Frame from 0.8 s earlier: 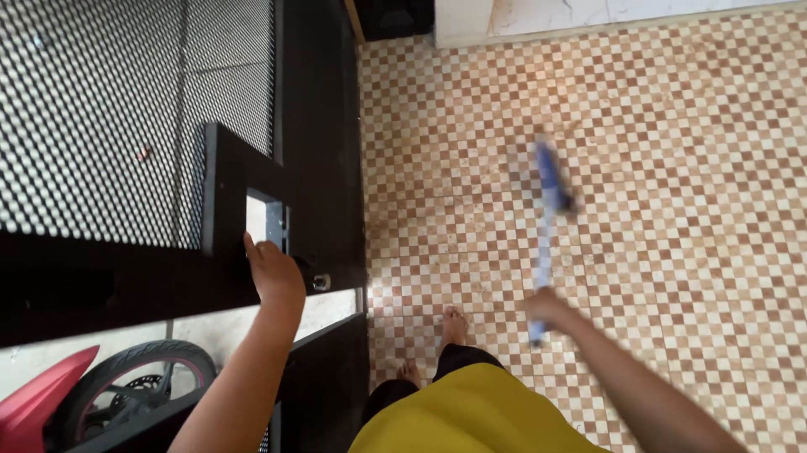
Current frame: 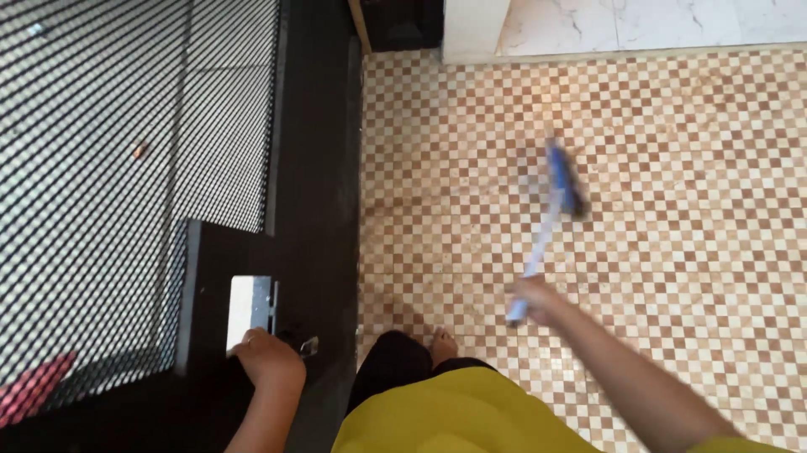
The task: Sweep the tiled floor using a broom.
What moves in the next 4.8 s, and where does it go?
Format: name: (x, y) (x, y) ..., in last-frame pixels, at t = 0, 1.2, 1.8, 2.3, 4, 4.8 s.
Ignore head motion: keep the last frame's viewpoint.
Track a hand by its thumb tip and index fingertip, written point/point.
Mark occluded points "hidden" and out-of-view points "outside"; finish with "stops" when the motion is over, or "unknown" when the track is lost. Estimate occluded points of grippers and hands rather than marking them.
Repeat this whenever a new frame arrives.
blue broom with black bristles: (547, 226) (449, 53) (475, 32) (470, 13) outside outside
black metal mesh gate panel: (202, 214) (210, 66) (210, 66) (210, 66) hidden hidden
left hand: (294, 351)/(268, 342) (370, 140)/(363, 140) (377, 111)/(368, 117) (450, 48)/(443, 48) outside outside
right hand: (503, 288)/(511, 285) (509, 85)/(505, 87) (522, 44)/(514, 53) (547, 27)/(538, 26) outside outside

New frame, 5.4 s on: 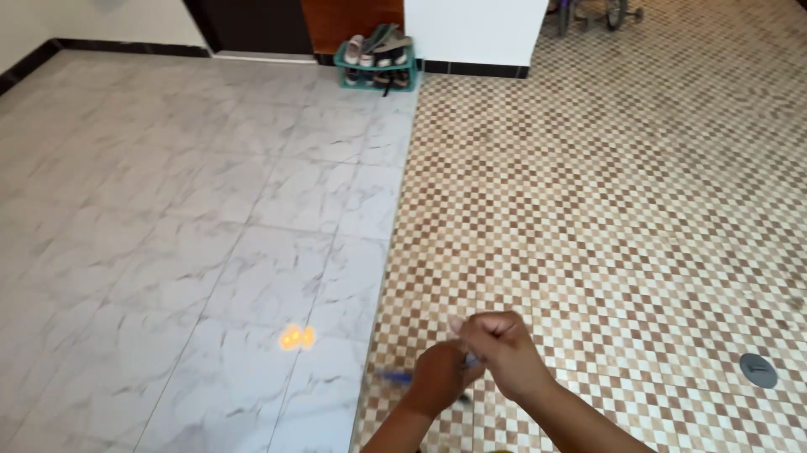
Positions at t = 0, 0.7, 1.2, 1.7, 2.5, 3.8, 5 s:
blue broom with black bristles: (426, 371) (428, 64) outside outside (394, 10) outside hidden
left hand: (478, 373)/(469, 364) (447, 120)/(447, 113) (455, 13)/(461, 7) outside outside outside (760, 116)/(782, 120)
right hand: (455, 331)/(471, 360) (471, 59)/(478, 69) outside outside (458, 16)/(465, 21) outside (712, 134)/(716, 147)

